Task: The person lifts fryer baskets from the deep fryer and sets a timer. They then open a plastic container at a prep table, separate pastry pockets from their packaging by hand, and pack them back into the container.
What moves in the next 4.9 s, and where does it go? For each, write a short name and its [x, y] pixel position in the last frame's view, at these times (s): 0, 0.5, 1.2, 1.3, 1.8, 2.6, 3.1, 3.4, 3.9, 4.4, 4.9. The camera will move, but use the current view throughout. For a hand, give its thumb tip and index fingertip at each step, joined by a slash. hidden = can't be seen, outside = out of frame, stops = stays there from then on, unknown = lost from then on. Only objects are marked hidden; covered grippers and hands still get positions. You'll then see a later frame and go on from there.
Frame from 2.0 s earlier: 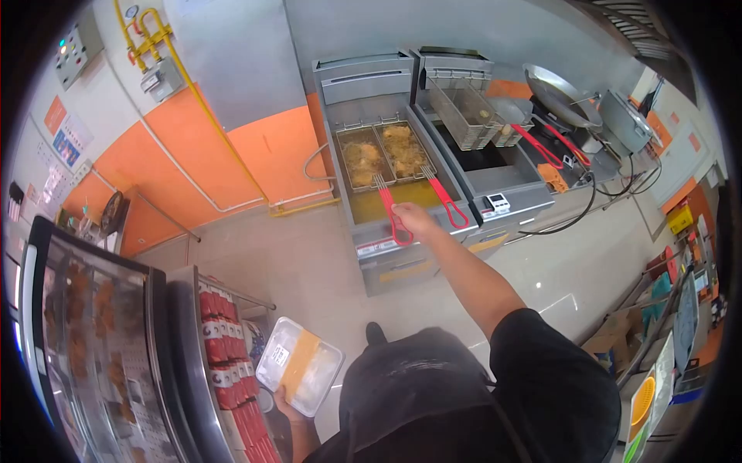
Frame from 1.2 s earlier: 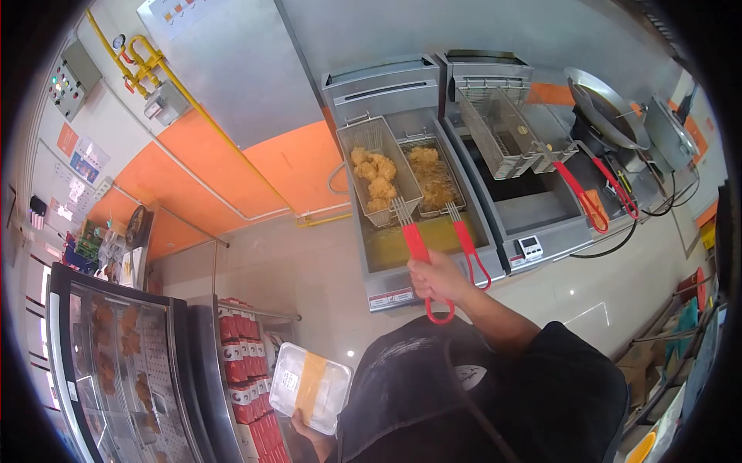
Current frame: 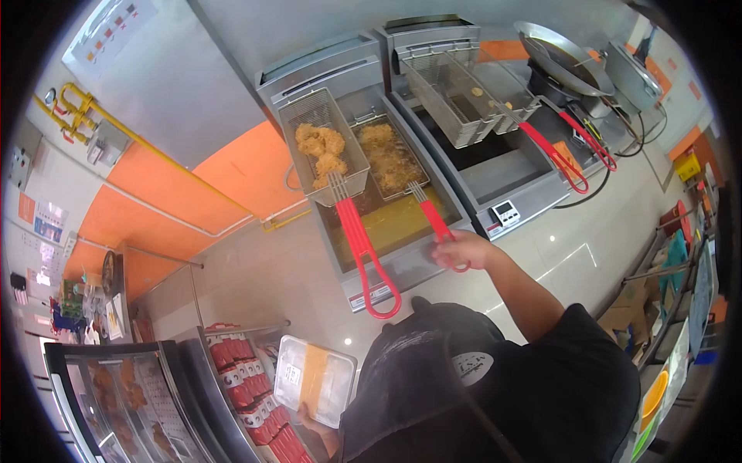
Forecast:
clear plastic container with yellow tape: [314, 381] [314, 370] [317, 370] [317, 371] [322, 347] [363, 313] [373, 287] stops
left hand: [300, 405]/[304, 388] [297, 397]/[303, 373] [300, 396]/[307, 373] [299, 396]/[307, 373] [302, 372]/[311, 350] [330, 324]/[345, 314] [340, 296]/[347, 293] [336, 289]/[337, 287] [338, 292]/[330, 290] [432, 246]/[451, 253] [450, 241]/[456, 247]
right hand: [438, 244]/[435, 244] [439, 233]/[445, 233] [464, 259]/[468, 258] [463, 266]/[467, 266] [456, 275]/[456, 276] [448, 279]/[450, 280] [446, 281]/[448, 280] [450, 273]/[448, 274] [453, 258]/[446, 260] [452, 256]/[447, 264] [501, 257]/[503, 258]

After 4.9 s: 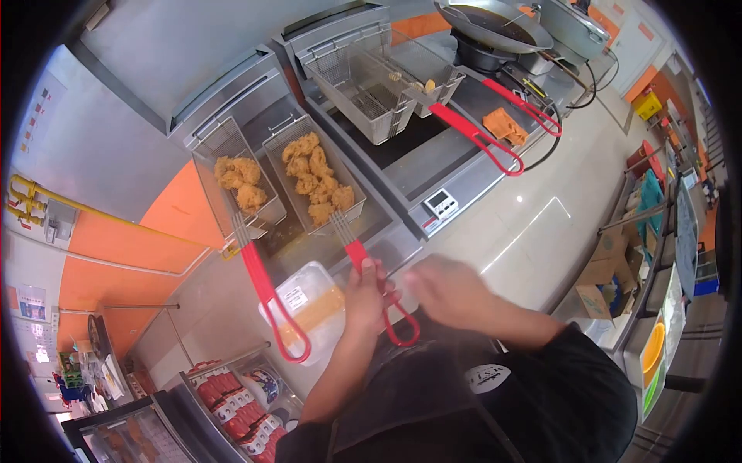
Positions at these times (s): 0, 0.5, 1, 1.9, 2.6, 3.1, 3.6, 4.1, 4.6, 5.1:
red-handled fryer basket full of fried chicken: [315, 177] [314, 179] [315, 166] [208, 83] [190, 52] [329, 5] [425, 28] [408, 63] [406, 72] [409, 75]
red-handled fryer basket with nuggets: [424, 79] [416, 72] [418, 43] [362, 35] [288, 142] stops
left hand: [367, 260]/[377, 264] [394, 260]/[381, 248] [427, 259]/[406, 240] [177, 172]/[207, 128] [67, 93]/[97, 63] outside [545, 49]/[536, 44] [522, 66]/[516, 62] [524, 92]/[518, 99] [625, 208]/[594, 177]
right hand: [413, 279]/[419, 277] [509, 88]/[501, 97] [533, 67]/[530, 73] [535, 81]/[534, 90] [328, 195]/[343, 201] [415, 267]/[405, 226] [591, 197]/[572, 178] [581, 169]/[565, 162] [555, 173]/[540, 172] [488, 222]/[477, 229]

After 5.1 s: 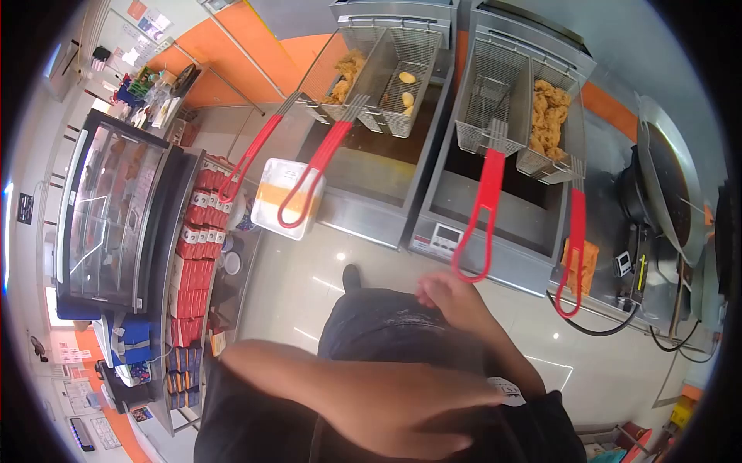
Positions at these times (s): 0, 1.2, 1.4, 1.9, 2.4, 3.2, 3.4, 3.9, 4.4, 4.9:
clear plastic container with yellow tape: [286, 198] [287, 197] [285, 203] [285, 269] [293, 287] [287, 227] [286, 228] [293, 232] [291, 234] [290, 237]
red-handled fryer basket with nuggets: [398, 83] [402, 112] [407, 118] stops
left hand: [453, 445]/[499, 384] [266, 221]/[278, 209] [263, 225]/[277, 216] [259, 285]/[274, 276] [263, 307]/[277, 293] [252, 251]/[268, 242] [253, 253]/[268, 244] [262, 255]/[270, 248] [263, 258]/[270, 251] [261, 264]/[273, 256]
right hand: [425, 285]/[418, 280] [337, 190]/[341, 193] [347, 182]/[349, 185] [388, 264]/[396, 252] [437, 266]/[449, 254] [433, 263]/[443, 245] [431, 262]/[441, 244] [434, 263]/[445, 248] stops

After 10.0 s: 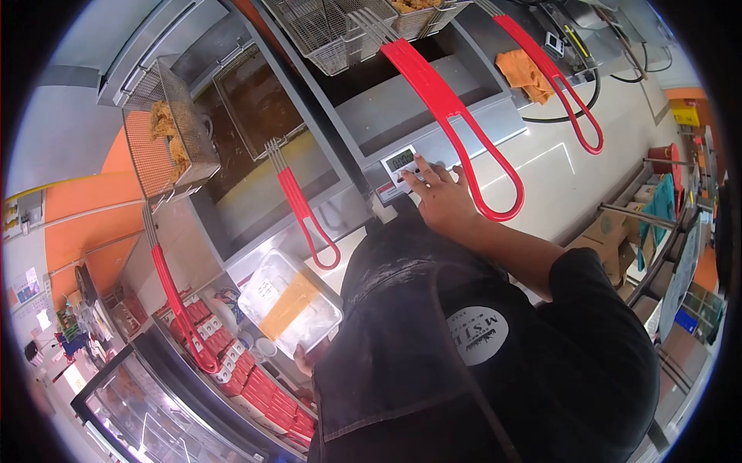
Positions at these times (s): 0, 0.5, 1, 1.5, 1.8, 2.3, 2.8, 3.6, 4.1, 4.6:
clear plastic container with yellow tape: [290, 304] [290, 304] [290, 303] [288, 302] [288, 301] [285, 298] [300, 313] [615, 196] [655, 191] [677, 182]
left hand: [289, 345]/[296, 335] [296, 346]/[295, 333] [296, 343]/[296, 330] [292, 341]/[291, 328] [294, 340]/[293, 325] [280, 341]/[281, 318] [300, 362]/[294, 329] [592, 214]/[580, 193] [651, 165]/[647, 167] [674, 159]/[668, 164]
right hand: [426, 199]/[408, 171] [425, 195]/[407, 170] [427, 198]/[408, 169] [429, 198]/[408, 169] [435, 197]/[421, 166] [437, 203]/[422, 170] [483, 227]/[481, 207] [632, 225]/[636, 199] [660, 214]/[660, 213] [681, 203]/[681, 200]

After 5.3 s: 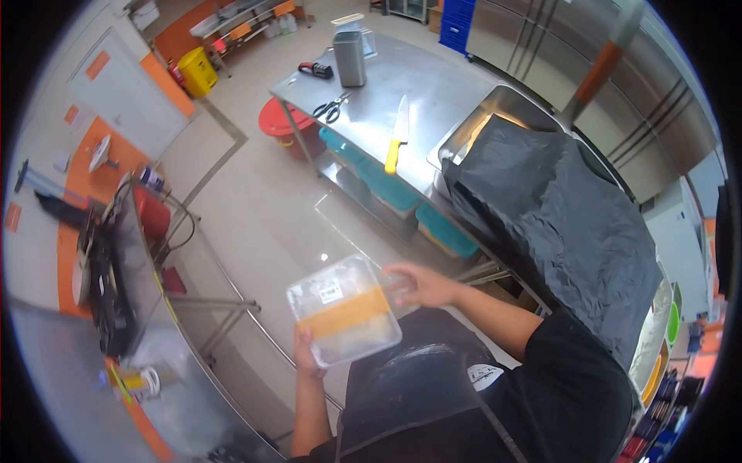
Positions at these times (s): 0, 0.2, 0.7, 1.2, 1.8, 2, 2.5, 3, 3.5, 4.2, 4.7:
clear plastic container with yellow tape: [344, 310] [311, 231] [353, 134] [392, 116] [391, 122] [391, 115] [385, 120] stops
chef's knife with yellow handle: [399, 134] [399, 134] [411, 143] [384, 199] [405, 158] [421, 156] [429, 156] stops
left hand: [308, 328]/[310, 309] [275, 238]/[279, 228] [325, 125]/[329, 124] [387, 107]/[395, 97] [396, 123]/[407, 115] [398, 129]/[412, 122] [400, 125]/[409, 131] [398, 126]/[409, 130] [367, 115]/[362, 111] [366, 116]/[354, 120] [366, 116]/[352, 120]
right hand: [395, 300]/[387, 279] [389, 195]/[400, 183] [400, 173]/[414, 170] [363, 233]/[382, 232] [378, 174]/[394, 178] [393, 168]/[409, 173] [387, 141]/[392, 147] [388, 145]/[393, 148] [385, 146]/[389, 156] stops

